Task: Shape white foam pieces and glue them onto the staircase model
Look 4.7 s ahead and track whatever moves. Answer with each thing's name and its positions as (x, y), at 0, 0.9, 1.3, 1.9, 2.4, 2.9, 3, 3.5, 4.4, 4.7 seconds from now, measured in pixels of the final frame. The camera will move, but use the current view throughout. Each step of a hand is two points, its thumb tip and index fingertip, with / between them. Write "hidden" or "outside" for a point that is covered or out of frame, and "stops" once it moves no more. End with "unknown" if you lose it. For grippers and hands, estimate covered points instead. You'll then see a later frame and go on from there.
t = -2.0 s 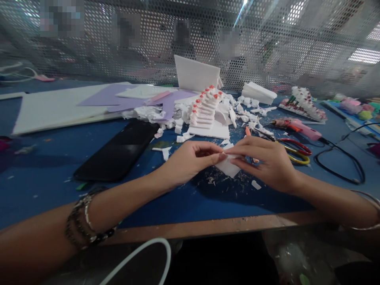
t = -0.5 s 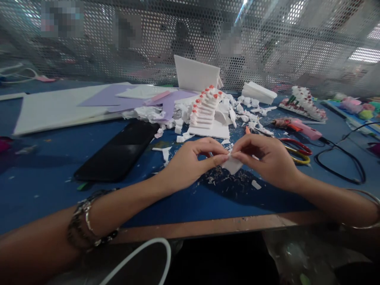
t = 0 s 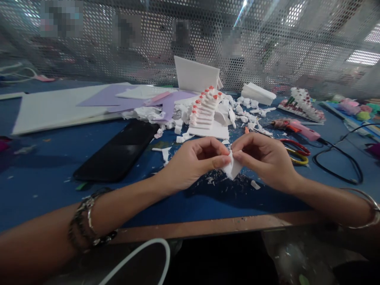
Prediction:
thin white foam strip: (233, 166) (235, 166) (235, 166) (231, 163) (242, 165) (241, 166) stops
left hand: (233, 160)/(226, 156) (234, 159)/(229, 160) (233, 161)/(228, 162) (229, 157)/(227, 160) (231, 160)/(229, 161) (230, 160)/(230, 160) (229, 157)/(230, 157) (229, 152)/(231, 150) (232, 156)/(235, 155) (235, 160)/(242, 154)
right hand: (234, 156)/(236, 155) (235, 156)/(237, 157) (235, 159)/(238, 157) (239, 162)/(229, 156) (237, 158)/(237, 158) (235, 159)/(239, 160) (236, 158)/(239, 157) (235, 154)/(240, 153) (240, 158)/(245, 164) (240, 158)/(245, 165)

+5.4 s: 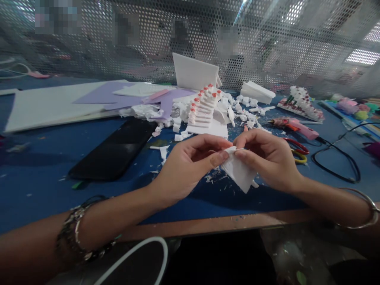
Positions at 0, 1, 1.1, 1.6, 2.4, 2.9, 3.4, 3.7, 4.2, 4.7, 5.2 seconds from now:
thin white foam strip: (240, 170) (240, 171) (240, 172) (241, 170) (234, 164) (237, 164) (242, 168) (240, 166) (239, 171) stops
left hand: (229, 156)/(230, 146) (230, 157)/(232, 154) (231, 157)/(232, 155) (230, 156)/(225, 157) (233, 160)/(226, 162) (232, 162)/(234, 159) (232, 161)/(228, 152) (232, 160)/(228, 158) (231, 155)/(230, 156) (234, 161)/(238, 154) (231, 157)/(230, 156)
right hand: (235, 153)/(236, 153) (234, 155)/(240, 157) (233, 156)/(239, 157) (240, 158)/(236, 159) (238, 161)/(238, 160) (237, 162)/(242, 161) (239, 158)/(236, 153) (243, 160)/(236, 162) (235, 160)/(237, 160) (234, 158)/(243, 161) (241, 165)/(234, 159)

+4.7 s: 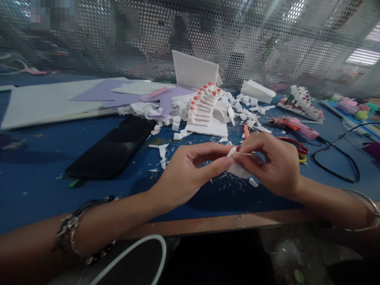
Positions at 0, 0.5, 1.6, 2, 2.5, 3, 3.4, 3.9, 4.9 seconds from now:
thin white foam strip: (239, 169) (237, 169) (228, 160) (229, 160) (231, 163) (235, 163) (235, 166) (239, 169) (237, 164)
left hand: (233, 159)/(238, 153) (230, 156)/(229, 155) (227, 151)/(227, 160) (227, 151)/(226, 158) (229, 155)/(231, 159) (229, 153)/(231, 140) (231, 157)/(236, 159) (230, 168)/(246, 165) (229, 157)/(235, 154)
right hand: (233, 157)/(242, 160) (240, 164)/(233, 158) (242, 164)/(232, 155) (242, 162)/(230, 156) (240, 161)/(237, 160) (237, 155)/(240, 157) (238, 162)/(238, 162) (238, 173)/(244, 172) (236, 156)/(239, 157)

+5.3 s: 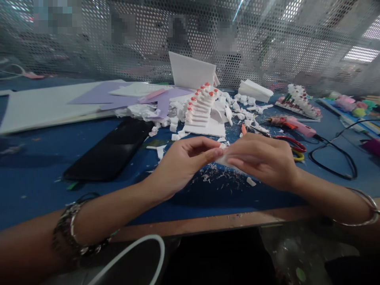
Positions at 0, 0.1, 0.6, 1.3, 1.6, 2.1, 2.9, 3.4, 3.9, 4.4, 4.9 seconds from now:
thin white foam strip: (225, 158) (227, 154) (227, 155) (232, 163) (230, 161) (234, 164) (232, 164) (235, 164) (232, 163) (233, 157) (233, 157)
left hand: (224, 151)/(224, 152) (223, 150)/(223, 153) (225, 153)/(223, 156) (227, 159)/(231, 159) (227, 159)/(237, 157) (226, 158)/(235, 154) (227, 161)/(232, 156) (223, 156)/(227, 155) (222, 156)/(225, 153) (224, 152)/(224, 151) (225, 150)/(224, 152)
right hand: (232, 161)/(226, 153) (233, 161)/(224, 155) (237, 163)/(227, 154) (233, 161)/(238, 160) (232, 163)/(238, 159) (235, 159)/(237, 156) (234, 159)/(234, 157) (236, 151)/(230, 151) (232, 155)/(232, 151) (230, 162)/(228, 147) (231, 156)/(224, 152)

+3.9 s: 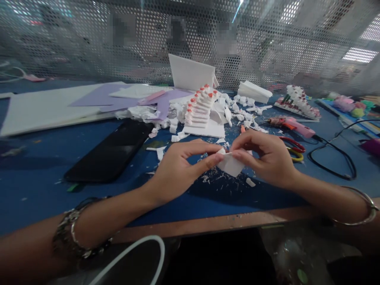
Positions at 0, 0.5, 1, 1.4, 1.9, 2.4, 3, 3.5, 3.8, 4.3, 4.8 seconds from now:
thin white foam strip: (232, 164) (233, 158) (233, 158) (226, 158) (232, 155) (229, 156) (230, 159) (227, 162) (232, 158) (232, 154) (233, 153)
left hand: (221, 157)/(224, 154) (223, 153)/(224, 152) (224, 151)/(224, 154) (223, 150)/(224, 155) (223, 150)/(222, 156) (223, 151)/(223, 157) (226, 157)/(227, 162) (226, 159)/(226, 162) (226, 158)/(231, 158) (224, 158)/(236, 152) (227, 155)/(230, 149)
right hand: (231, 156)/(231, 152) (229, 163)/(227, 148) (230, 157)/(223, 153) (234, 158)/(223, 154) (230, 158)/(224, 152) (233, 155)/(228, 153) (234, 162)/(229, 157) (236, 159)/(233, 158) (231, 158)/(235, 158) stops

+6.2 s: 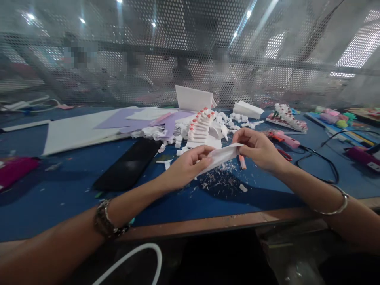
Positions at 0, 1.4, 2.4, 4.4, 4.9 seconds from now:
thin white foam strip: (221, 155) (215, 170) (217, 165) (218, 169) (224, 163)
left hand: (216, 159)/(217, 157) (201, 185)/(208, 173) (207, 185)/(204, 190) unknown
right hand: (240, 150)/(235, 144) (213, 188)/(213, 179) (214, 185)/(216, 187) (216, 188)/(213, 186) (215, 190)/(212, 187)

